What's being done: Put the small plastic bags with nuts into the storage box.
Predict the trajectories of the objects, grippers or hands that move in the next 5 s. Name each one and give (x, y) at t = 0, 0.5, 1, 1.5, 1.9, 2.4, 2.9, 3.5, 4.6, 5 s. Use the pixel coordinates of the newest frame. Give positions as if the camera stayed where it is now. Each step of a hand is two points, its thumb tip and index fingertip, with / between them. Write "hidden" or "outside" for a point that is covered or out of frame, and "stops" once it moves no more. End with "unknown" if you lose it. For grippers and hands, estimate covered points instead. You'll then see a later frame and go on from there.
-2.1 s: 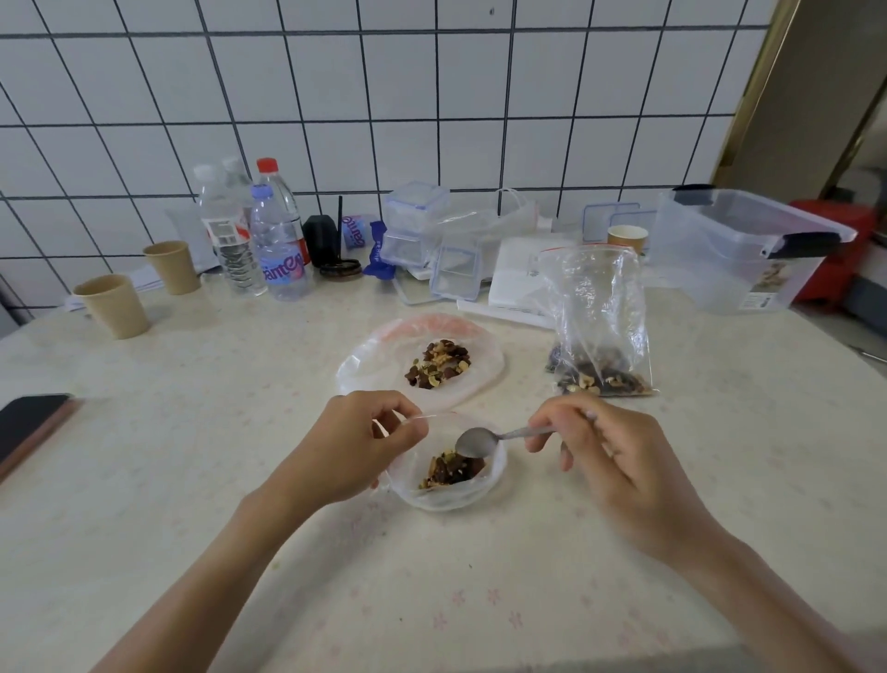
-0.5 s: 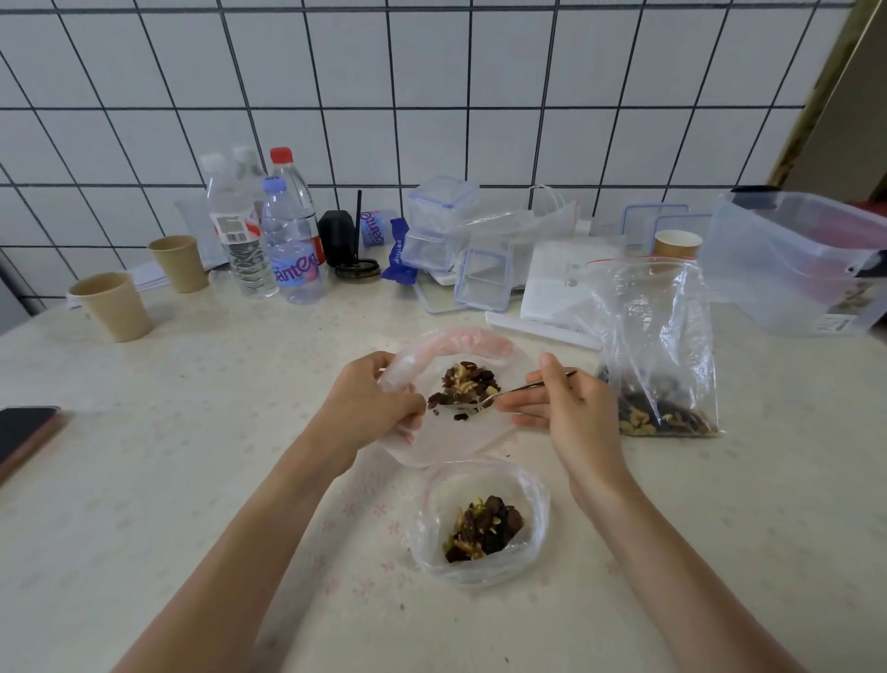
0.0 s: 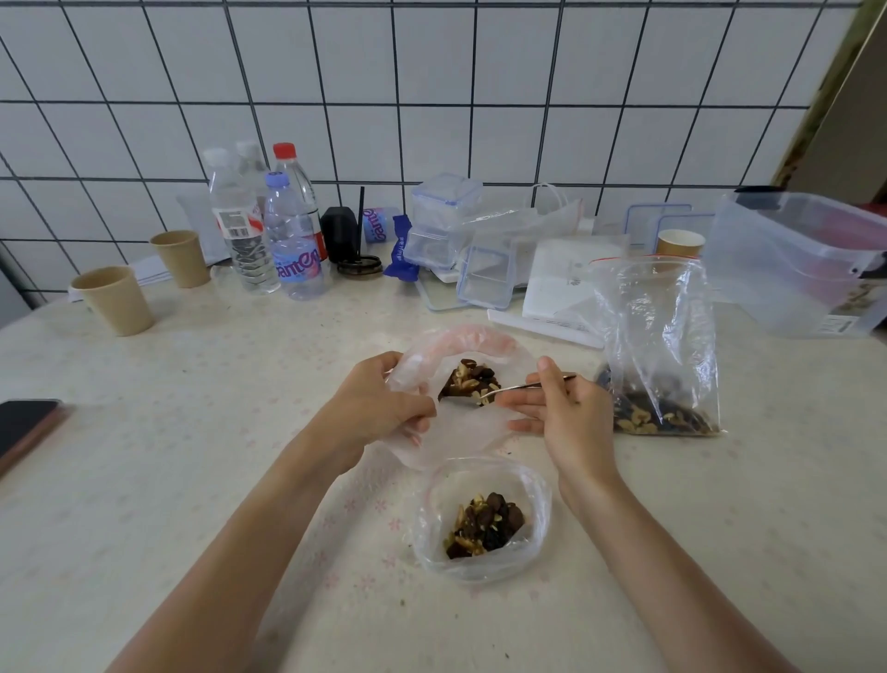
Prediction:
metal spoon: (504, 390) (493, 389) (497, 384) (508, 384) (539, 388) (541, 507) (555, 435) (493, 380) (487, 386) (482, 389)
left hand: (436, 411)/(424, 367) (432, 408)/(424, 366) (402, 382)/(397, 339) (400, 386)/(373, 333) (420, 385)/(402, 369) (457, 452)/(454, 470) (437, 415)/(428, 429) (437, 365)/(398, 348) (423, 339)/(422, 342) (422, 341)/(421, 338)
right hand: (544, 359)/(521, 383) (521, 360)/(505, 383) (523, 371)/(507, 379) (540, 368)/(520, 378) (603, 359)/(572, 381) (597, 494)/(561, 495) (616, 405)/(586, 420) (519, 348)/(505, 375) (519, 350)/(493, 381) (516, 350)/(488, 380)

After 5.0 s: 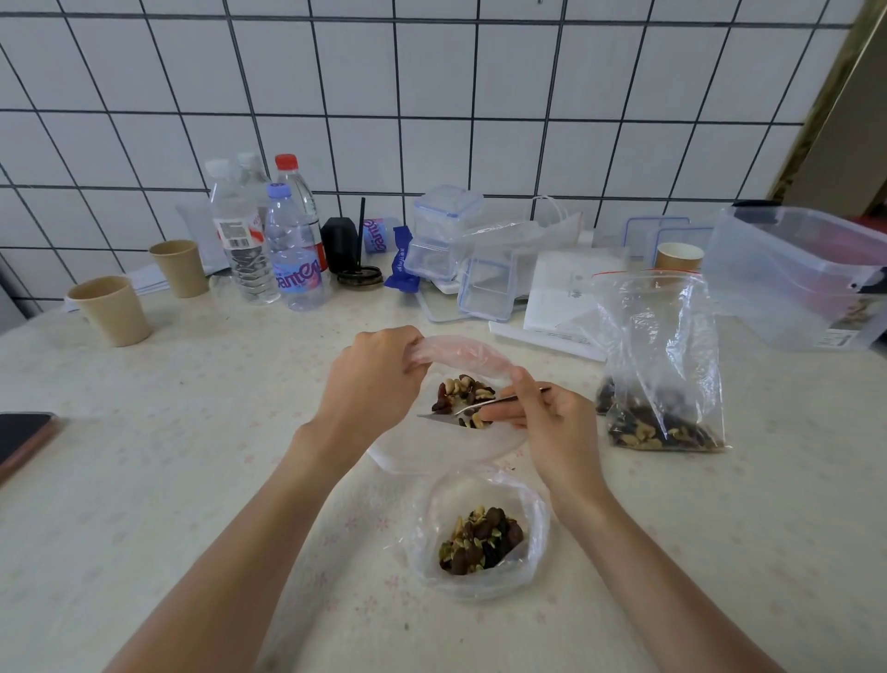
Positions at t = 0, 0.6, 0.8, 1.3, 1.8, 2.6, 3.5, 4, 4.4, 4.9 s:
metal spoon: (485, 404) (501, 399) (512, 392) (511, 388) (526, 394) (571, 501) (553, 391) (533, 394) (522, 397) (518, 398)
left hand: (425, 354)/(423, 351) (424, 350)/(424, 349) (432, 355)/(420, 352) (445, 359)/(438, 364) (432, 355)/(425, 318) (452, 493)/(435, 500) (422, 395)/(367, 344) (445, 407)/(400, 409) (415, 387)/(427, 390) (433, 394)/(440, 382)
right hand: (520, 365)/(492, 395) (532, 369)/(509, 397) (543, 369)/(520, 391) (537, 370)/(517, 387) (554, 378)/(533, 390) (626, 458)/(601, 484) (590, 365)/(568, 384) (549, 377)/(538, 393) (550, 382)/(532, 392) (546, 379)/(526, 395)

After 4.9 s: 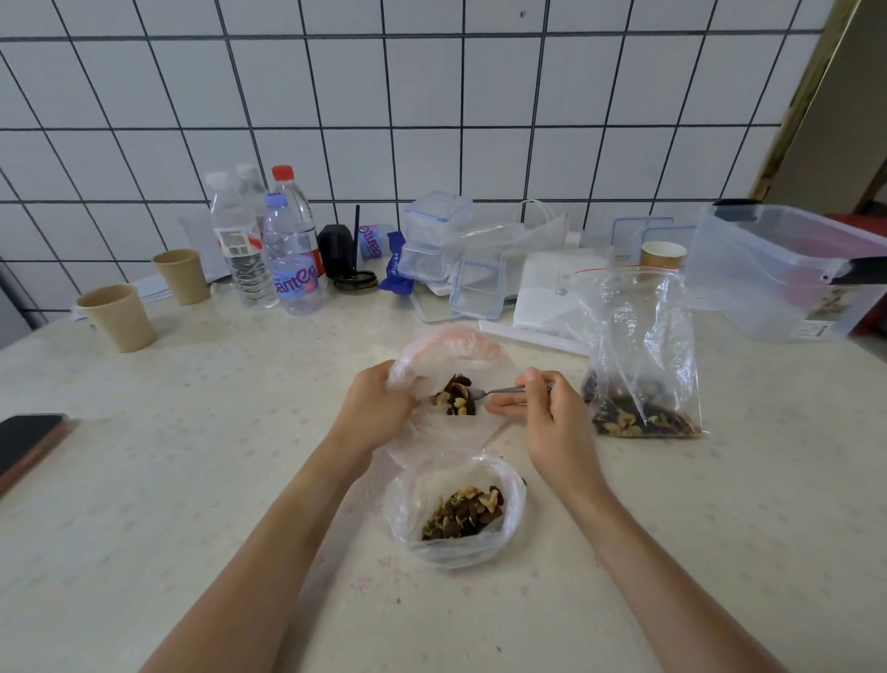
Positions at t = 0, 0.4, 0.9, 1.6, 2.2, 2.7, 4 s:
metal spoon: (504, 390) (505, 394) (493, 395) (522, 384) (547, 484) (545, 495) (508, 416)
left hand: (424, 389)/(430, 377) (405, 373)/(419, 365) (422, 384)/(436, 384) (413, 369)/(377, 327) (432, 469)/(426, 482) (421, 454)/(421, 467) (424, 434)/(396, 429)
right hand: (530, 371)/(513, 387) (535, 374)/(514, 388) (518, 376)/(500, 391) (570, 367)/(540, 384) (601, 455)/(571, 473) (589, 491)/(558, 497) (540, 398)/(523, 411)

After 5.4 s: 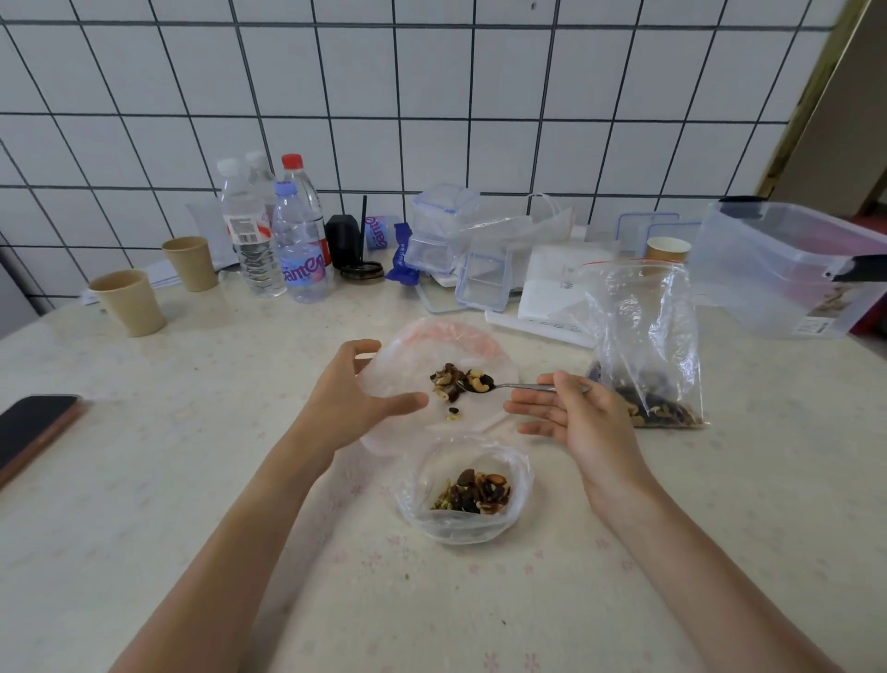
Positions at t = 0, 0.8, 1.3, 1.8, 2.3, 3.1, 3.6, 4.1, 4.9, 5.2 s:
metal spoon: (524, 386) (539, 470) (508, 477) (505, 372) (488, 368) (482, 383) (489, 380) (514, 379) (548, 462) (542, 485)
left hand: (431, 390)/(381, 342) (430, 449)/(430, 475) (415, 443)/(419, 463) (408, 375)/(402, 382) (440, 370)/(395, 353) (423, 374)/(418, 373) (424, 351)/(422, 360) (428, 349)/(404, 323) (442, 445)/(437, 459) (433, 437)/(437, 446)
right hand: (559, 372)/(532, 385) (587, 438)/(559, 461) (558, 468)/(524, 475) (548, 345)/(521, 364) (507, 368)/(488, 365) (501, 371)/(483, 380) (528, 367)/(499, 377) (552, 365)/(524, 378) (601, 430)/(568, 452) (575, 516)/(559, 493)

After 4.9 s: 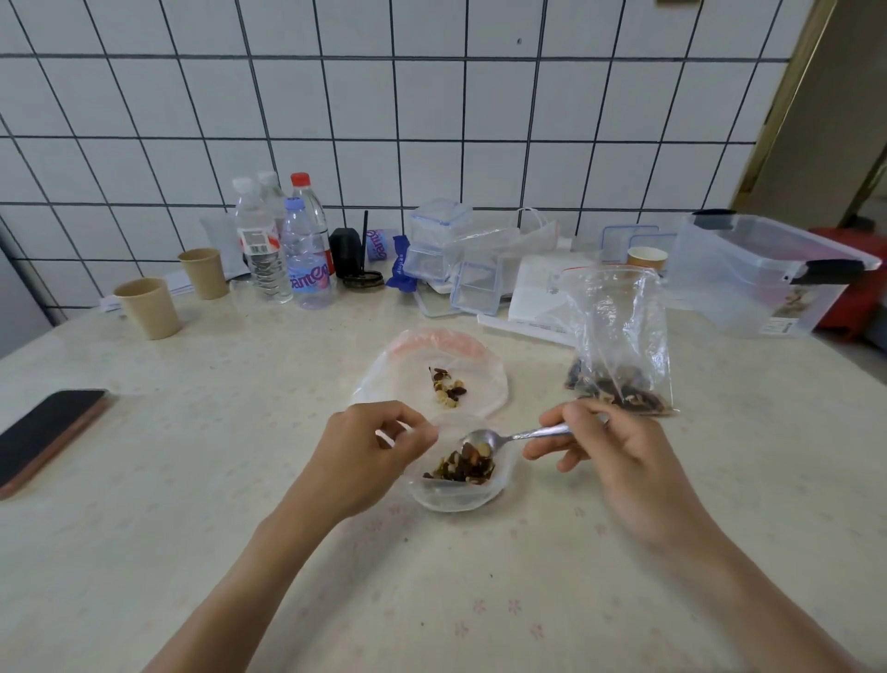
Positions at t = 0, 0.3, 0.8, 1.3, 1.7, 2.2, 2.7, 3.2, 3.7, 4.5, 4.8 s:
metal spoon: (528, 434) (520, 448) (522, 376) (492, 369) (488, 384) (474, 392) (482, 390) (491, 382) (514, 367) (498, 455) (512, 439)
left hand: (436, 424)/(432, 436) (429, 416)/(432, 423) (414, 370)/(378, 349) (440, 397)/(372, 355) (414, 399)/(386, 412) (420, 393)/(412, 394) (429, 401)/(417, 385) (426, 396)/(416, 375) (402, 358)/(381, 339) (415, 422)/(419, 442) (402, 422)/(402, 444)
right hand: (572, 405)/(545, 426) (547, 470)/(536, 457) (565, 350)/(542, 371) (512, 359)/(496, 367) (513, 370)/(499, 383) (497, 377)/(483, 388) (514, 375)/(489, 386) (525, 368)/(499, 379) (560, 352)/(531, 366) (519, 487)/(511, 469) (557, 427)/(527, 438)

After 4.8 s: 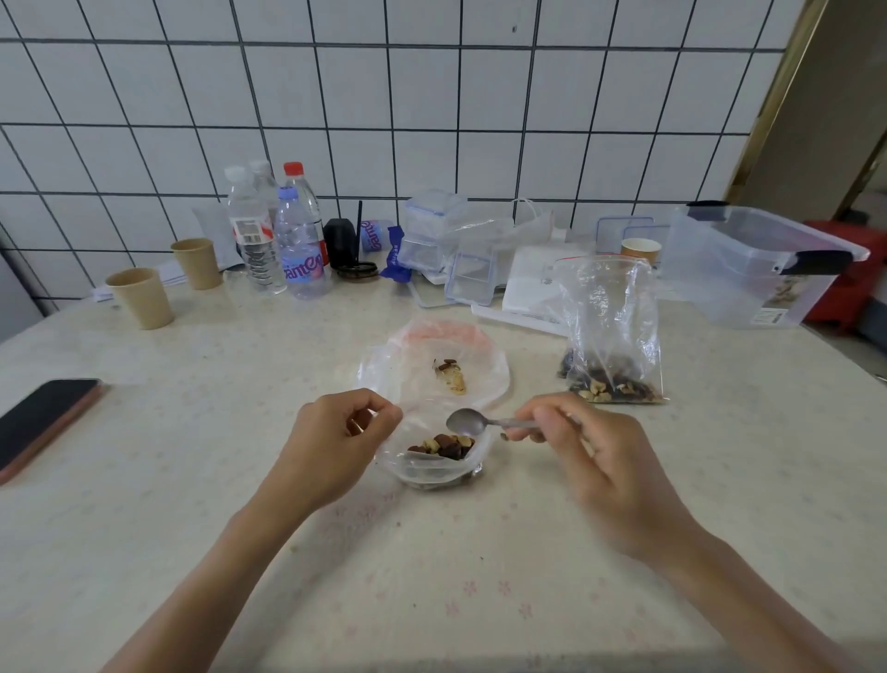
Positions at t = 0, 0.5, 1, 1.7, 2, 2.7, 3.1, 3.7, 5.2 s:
metal spoon: (502, 423) (499, 354) (468, 351) (459, 368) (457, 357) (465, 371) (462, 376) (455, 364) (478, 357)
left hand: (395, 409)/(395, 430) (397, 344)/(380, 337) (426, 360)/(403, 339) (406, 335)/(398, 346) (418, 345)/(413, 343) (428, 365)/(410, 363) (413, 362)/(408, 365) (416, 353)/(414, 353) (416, 336)/(405, 330)
right hand: (545, 411)/(516, 423) (545, 329)/(518, 348) (484, 355)/(469, 353) (474, 375)/(455, 373) (472, 368)/(456, 363) (481, 377)/(466, 379) (476, 381)/(460, 385) (467, 377)/(449, 372) (498, 357)/(481, 365)

